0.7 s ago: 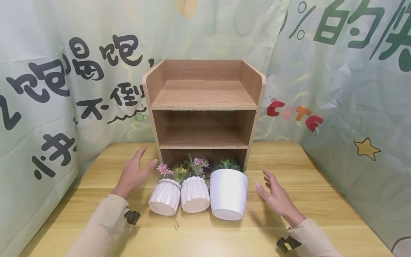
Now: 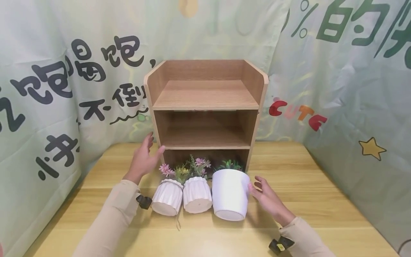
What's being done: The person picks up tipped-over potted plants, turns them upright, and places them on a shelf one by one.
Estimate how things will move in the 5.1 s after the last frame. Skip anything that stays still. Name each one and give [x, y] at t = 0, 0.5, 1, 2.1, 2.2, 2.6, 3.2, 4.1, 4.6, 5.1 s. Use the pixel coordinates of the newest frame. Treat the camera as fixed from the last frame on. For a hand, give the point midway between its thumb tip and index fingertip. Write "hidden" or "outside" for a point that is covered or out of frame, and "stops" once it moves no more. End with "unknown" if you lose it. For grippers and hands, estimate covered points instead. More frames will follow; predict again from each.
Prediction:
large white pot with orange-flowered plant: [231, 191] [231, 191] [231, 192] [231, 192] [231, 192] [232, 192] [234, 193] [236, 191] [235, 186] [234, 182]
left hand: [160, 139] [163, 131] [165, 125] stops
right hand: [256, 181] [251, 184] [248, 185] [247, 185] [248, 185] [249, 185] [251, 185] [254, 183] [253, 177] [253, 174]

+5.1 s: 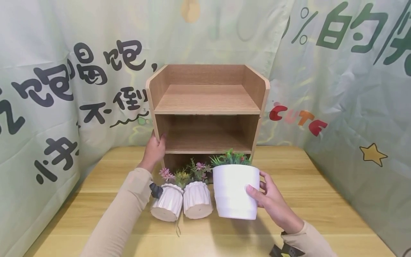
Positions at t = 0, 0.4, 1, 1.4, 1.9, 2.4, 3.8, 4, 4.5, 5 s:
large white pot with orange-flowered plant: [236, 187] [237, 184] [238, 184] [239, 181] [241, 177] [242, 175] [244, 171] [244, 171] [244, 170] [246, 165]
right hand: [255, 178] [257, 175] [258, 174] [260, 172] [262, 169] [264, 166] [264, 163] [265, 163] [265, 162] [267, 157]

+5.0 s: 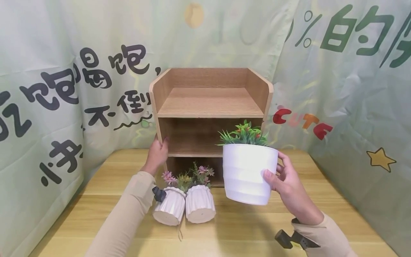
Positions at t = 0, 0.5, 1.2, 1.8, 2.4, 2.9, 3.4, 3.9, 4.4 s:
large white pot with orange-flowered plant: [249, 168] [250, 165] [250, 163] [251, 159] [253, 156] [254, 150] [254, 146] [255, 137] [253, 127]
right hand: [271, 161] [272, 157] [272, 155] [273, 152] [277, 148] [278, 143] [278, 138] [281, 129] [280, 119]

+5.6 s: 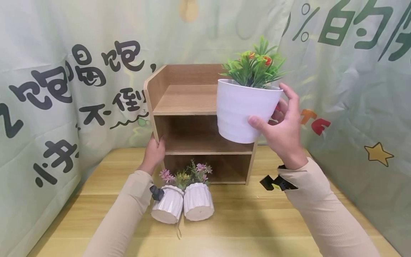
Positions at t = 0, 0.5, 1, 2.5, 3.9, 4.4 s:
large white pot with orange-flowered plant: [247, 105] [248, 97] [248, 90] [240, 83] [239, 79] [240, 78]
right hand: [269, 99] [268, 92] [268, 86] [250, 80] [244, 85] [243, 88]

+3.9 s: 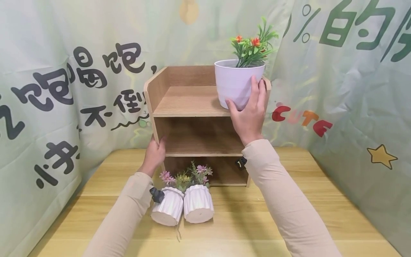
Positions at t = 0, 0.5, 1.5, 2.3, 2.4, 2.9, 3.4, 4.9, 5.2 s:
right hand: [244, 86] [243, 89] [243, 103] [234, 133] [232, 137] [222, 156] [220, 168] [196, 199] [198, 198]

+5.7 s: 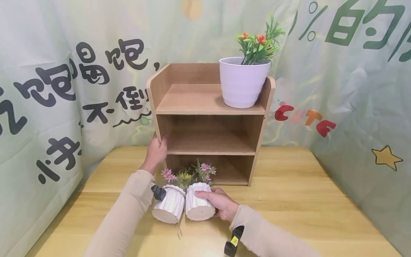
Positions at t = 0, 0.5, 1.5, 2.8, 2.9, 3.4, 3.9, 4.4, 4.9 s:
small ribbed white pot with pink flowers: [200, 199] [200, 198] [201, 196] [202, 191] [202, 191] [203, 186] [202, 182] [202, 176] [203, 168]
right hand: [200, 195] [202, 195] [204, 192] [208, 184] [208, 184] [209, 178] [208, 175] [208, 168] [210, 161]

